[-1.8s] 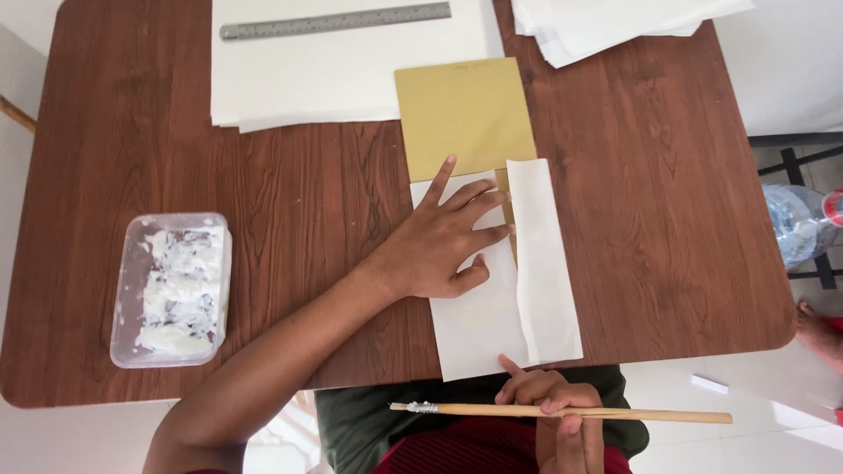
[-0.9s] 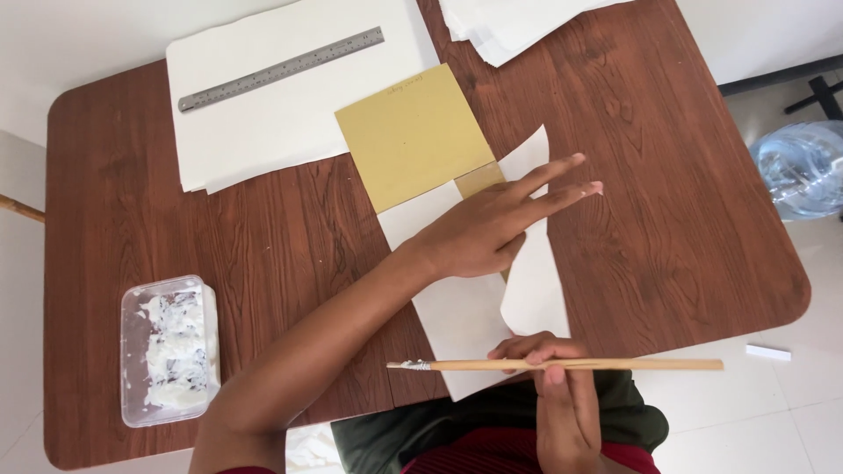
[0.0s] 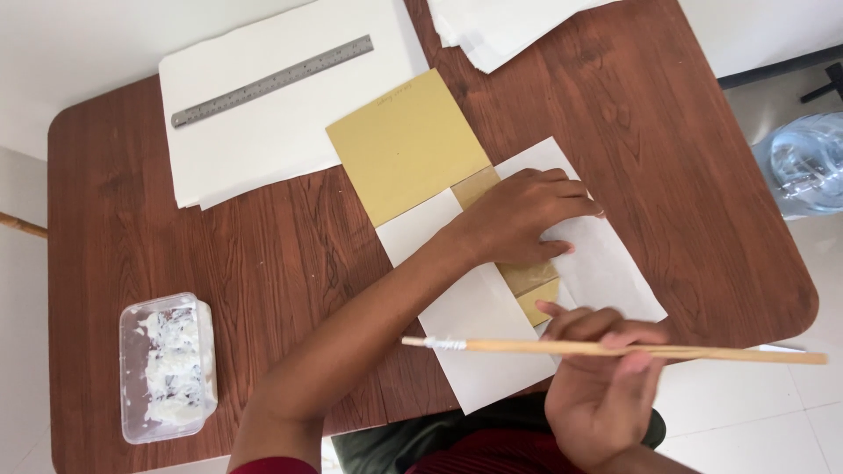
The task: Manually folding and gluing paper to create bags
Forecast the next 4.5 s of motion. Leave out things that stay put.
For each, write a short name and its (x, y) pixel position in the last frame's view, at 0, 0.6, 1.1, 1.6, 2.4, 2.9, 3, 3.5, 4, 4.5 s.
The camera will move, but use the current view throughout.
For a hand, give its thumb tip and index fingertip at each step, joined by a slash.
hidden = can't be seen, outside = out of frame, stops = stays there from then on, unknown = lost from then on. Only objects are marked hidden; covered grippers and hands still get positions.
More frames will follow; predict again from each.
wooden-handled glue brush: (614, 350) (624, 213) (576, 264) (562, 213) (567, 329) (595, 293) (592, 270) (545, 368) (578, 327) (527, 359)
white paper sheet folded into a bag: (498, 287) (490, 300) (485, 302) (484, 288) (480, 280) stops
left hand: (570, 251)/(598, 219) (566, 280)/(604, 200) (563, 227)/(578, 223) (474, 333)/(459, 222) (477, 352)/(456, 223) stops
right hand: (640, 355)/(605, 347) (651, 78)/(637, 120) (566, 207)/(568, 235) (558, 187)/(559, 216) (578, 317)/(606, 328) (565, 293)/(592, 314) (571, 277)/(572, 284) (555, 351)/(603, 355) (585, 314)/(617, 315) (535, 354)/(588, 355)

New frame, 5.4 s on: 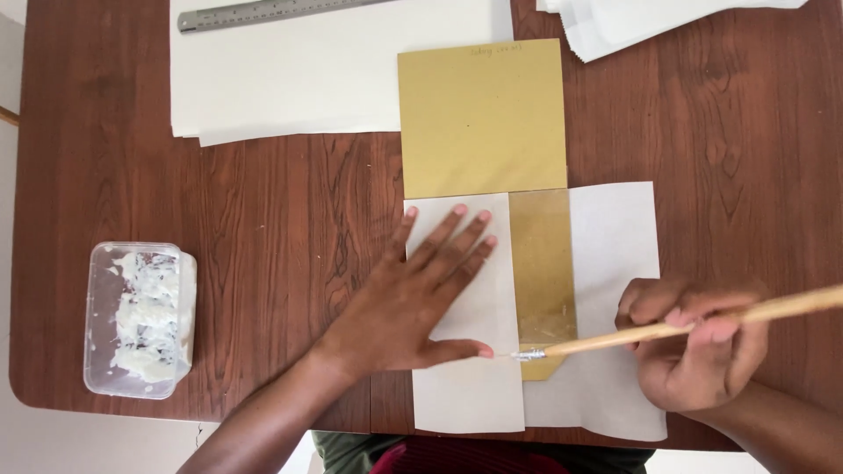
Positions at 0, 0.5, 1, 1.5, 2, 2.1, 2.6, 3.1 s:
wooden-handled glue brush: (685, 327) (626, 436) (682, 387) (577, 433) (660, 304) (706, 310) outside (670, 430)
white paper sheet folded into a bag: (507, 311) (507, 309) (508, 310) (506, 311) (508, 311) (509, 313) (509, 330) (506, 342)
left hand: (492, 356)/(495, 239) (485, 382)/(485, 233) (485, 383)/(486, 231) (485, 386)/(484, 232) (486, 382)/(489, 231) (485, 384)/(489, 232) (469, 396)/(470, 331) (461, 395)/(466, 336)
right hand: (716, 320)/(687, 320) (640, 467)/(627, 434) (636, 370)/(659, 388) (579, 440)/(627, 455) (607, 332)/(587, 336) (636, 325)/(619, 320) (622, 470)/(612, 433) (613, 459)/(588, 432)

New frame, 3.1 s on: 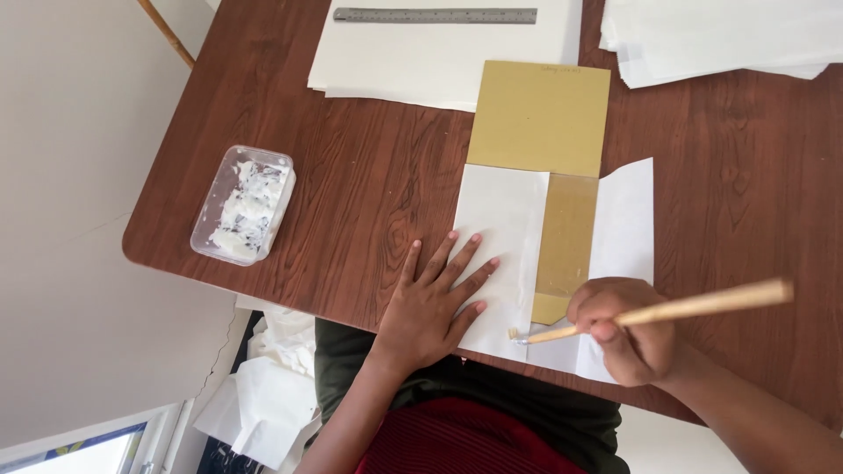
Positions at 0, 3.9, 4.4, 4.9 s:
wooden-handled glue brush: (648, 315) (270, 82) (298, 118) (306, 148)
white paper sheet folded into a bag: (529, 267) hidden hidden (510, 229)
clear plastic glue tub: (244, 205) (271, 211) (281, 209) (299, 229)
right hand: (600, 326)/(584, 326) (264, 127)/(285, 141) (284, 126)/(302, 126) (294, 151)/(314, 157)

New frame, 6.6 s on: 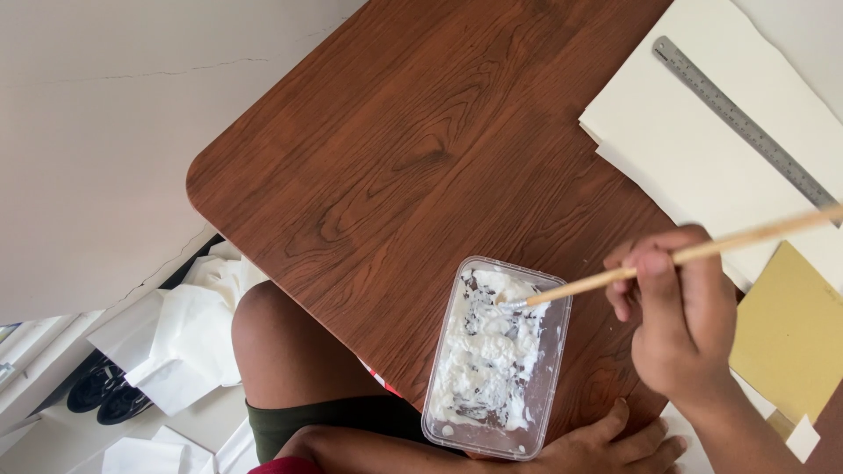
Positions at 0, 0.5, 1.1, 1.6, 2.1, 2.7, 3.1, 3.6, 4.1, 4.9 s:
wooden-handled glue brush: (678, 257) (652, 228) outside outside outside outside outside outside outside outside
white paper sheet folded into a bag: (698, 445) (697, 450) outside outside outside outside outside outside outside outside
left hand: outside/(673, 470) outside/(674, 471) outside/(682, 465) outside outside outside outside outside outside outside
right hand: (652, 259)/(633, 266) (646, 217)/(633, 239) outside outside outside outside outside outside outside outside

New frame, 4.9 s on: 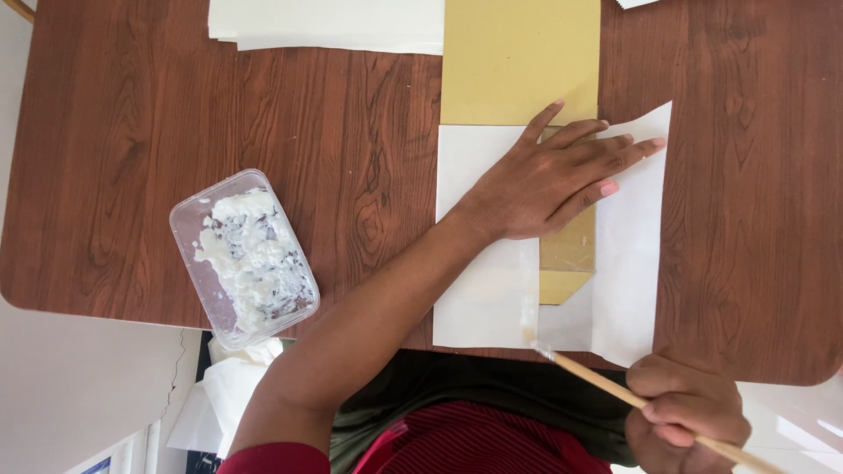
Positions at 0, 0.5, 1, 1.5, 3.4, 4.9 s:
wooden-handled glue brush: (659, 412) (666, 411) (673, 421) (647, 418) (231, 197) (244, 194)
white paper sheet folded into a bag: (529, 246) (529, 247) (529, 246) (529, 249) (553, 246) (525, 238)
left hand: (609, 187)/(649, 143) (611, 188)/(651, 142) (611, 186)/(652, 143) (608, 184)/(649, 137) (553, 114)/(543, 97) (518, 287)/(523, 201)
right hand: (681, 425)/(656, 411) (689, 403)/(675, 404) (686, 424)/(668, 412) (672, 426)/(651, 416) (228, 204)/(203, 85) (578, 348)/(575, 343)

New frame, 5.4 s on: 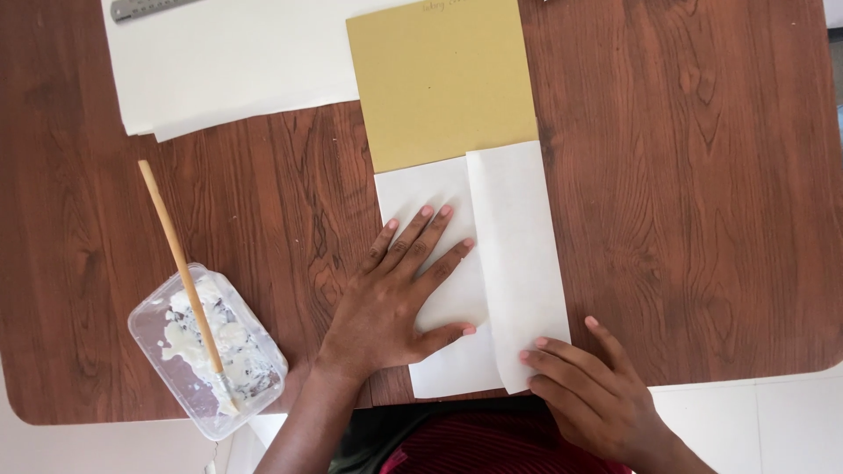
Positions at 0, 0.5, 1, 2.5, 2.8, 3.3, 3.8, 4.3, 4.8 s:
left hand: (478, 324)/(470, 240) (475, 322)/(469, 239) (470, 314)/(464, 235) (453, 241)/(454, 188) (454, 239)/(458, 186) stops
right hand: (544, 383)/(534, 385) (533, 390)/(522, 383) (525, 411)/(524, 400) (504, 171)/(497, 145) (496, 169)/(500, 161) (485, 167)/(488, 156) (481, 164)/(481, 156) (481, 163)/(486, 157) (475, 165)/(491, 151)

